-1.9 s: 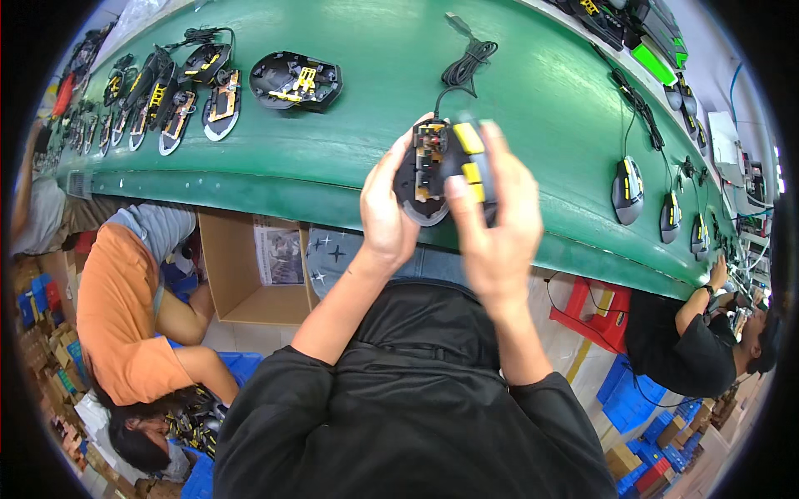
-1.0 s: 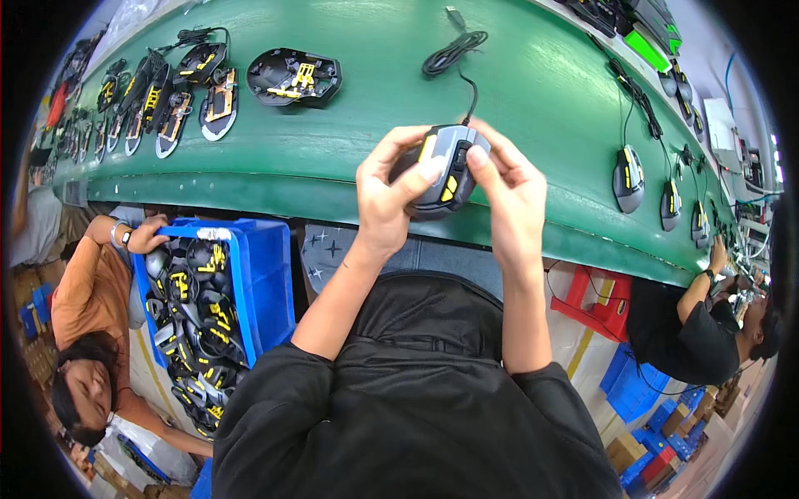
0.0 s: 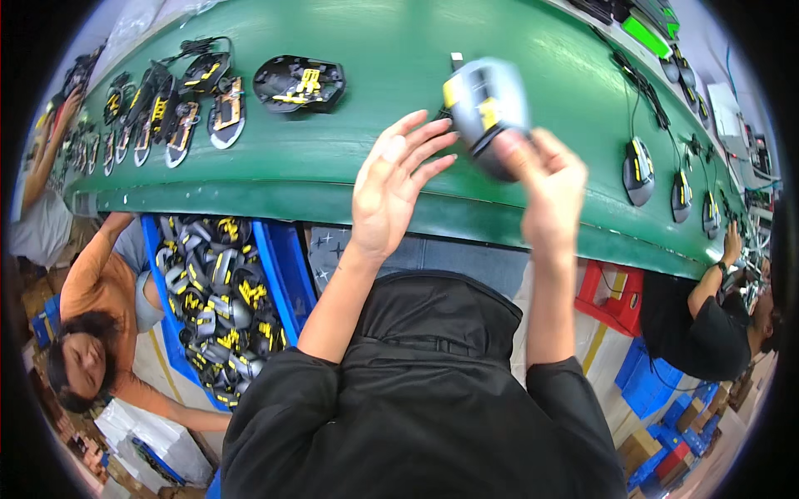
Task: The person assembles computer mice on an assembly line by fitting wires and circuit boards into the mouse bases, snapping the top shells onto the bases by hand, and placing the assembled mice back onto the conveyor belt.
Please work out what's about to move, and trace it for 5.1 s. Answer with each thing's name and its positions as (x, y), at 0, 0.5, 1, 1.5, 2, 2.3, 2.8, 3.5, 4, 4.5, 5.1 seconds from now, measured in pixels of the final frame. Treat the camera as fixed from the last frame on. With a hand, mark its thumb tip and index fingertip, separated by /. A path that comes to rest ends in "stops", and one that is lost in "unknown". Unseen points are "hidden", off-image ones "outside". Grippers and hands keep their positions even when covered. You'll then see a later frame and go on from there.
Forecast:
wired mouse base with circuit board: (487, 120) (595, 164) (605, 181) stops
gray and yellow mouse top shell: (487, 115) (596, 161) (605, 179) stops
wired mouse base with circuit board: (227, 112) (227, 112) (227, 112) (253, 111) (312, 74) (407, 132) (408, 170) (411, 165) (397, 153) (389, 166) (394, 165)
gray and yellow mouse top shell: (298, 85) (298, 85) (298, 85) (298, 85) (407, 81) (517, 115) (524, 134) (524, 134) (524, 134) (524, 134) (508, 148)
left hand: (392, 140)/(422, 116) (357, 147)/(366, 134) (292, 147)/(287, 136) (271, 98)/(219, 106) (309, 65)/(317, 48) (411, 128)/(416, 76) (374, 131)/(421, 112) (383, 127)/(420, 109) (368, 128)/(413, 113) (377, 129)/(405, 107) (396, 137)/(406, 111)
right hand: (506, 141)/(509, 135) (614, 160)/(612, 162) (341, 115)/(358, 41) (394, 115)/(421, 39) (419, 108)/(442, 53) (506, 147)/(541, 110) (444, 157)/(449, 137) (437, 146)/(443, 131) (412, 180)/(395, 144) (522, 151)/(562, 114) (516, 127)/(522, 97)

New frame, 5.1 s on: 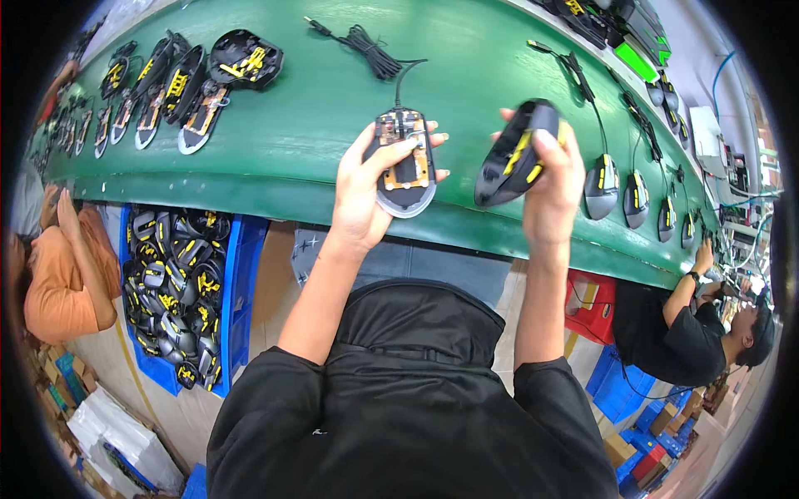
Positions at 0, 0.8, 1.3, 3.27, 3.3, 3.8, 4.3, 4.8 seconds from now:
wired mouse base with circuit board: (404, 162) (400, 173) (422, 184) (580, 175) stops
gray and yellow mouse top shell: (518, 153) (405, 162) (420, 194) (579, 172) stops
wired mouse base with circuit board: (204, 119) (204, 119) (204, 119) (204, 119) (204, 119) (257, 110) (386, 152) (384, 178)
gray and yellow mouse top shell: (246, 60) (246, 60) (246, 60) (246, 60) (246, 60) (367, 51) (492, 97) (489, 103)
left hand: (404, 138)/(413, 116) (396, 157)/(406, 125) (429, 191)/(429, 163) (253, 135)/(227, 125) (243, 134)/(212, 128) (282, 114)/(229, 103) (398, 143)/(378, 125) (357, 136)/(396, 127)
right hand: (522, 137)/(526, 111) (412, 184)/(450, 127) (447, 193)/(458, 158) (403, 124)/(435, 80) (360, 108)/(399, 52) (379, 79)/(408, 28) (469, 131)/(496, 106) (420, 157)/(441, 137)

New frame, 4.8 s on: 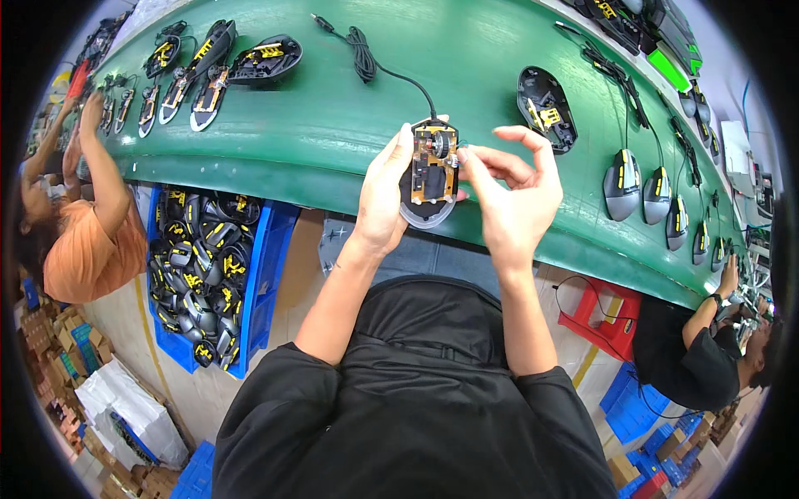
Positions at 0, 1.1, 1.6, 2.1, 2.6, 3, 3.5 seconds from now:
gray and yellow mouse top shell: (546, 110) (546, 110) (546, 110) (546, 110) (546, 110) (567, 123) (532, 154)
left hand: (404, 130)/(444, 124) (451, 145)/(449, 134) (467, 165)/(466, 146) (466, 165)/(462, 150) (466, 167)/(462, 152) (462, 164)/(463, 145) (451, 156)/(446, 130)
right hand: (467, 157)/(488, 138) (463, 179)/(460, 158) (457, 118)/(457, 103) (454, 126)/(457, 117) (455, 128)/(456, 111) (552, 142)/(602, 117) (523, 143)/(542, 116)

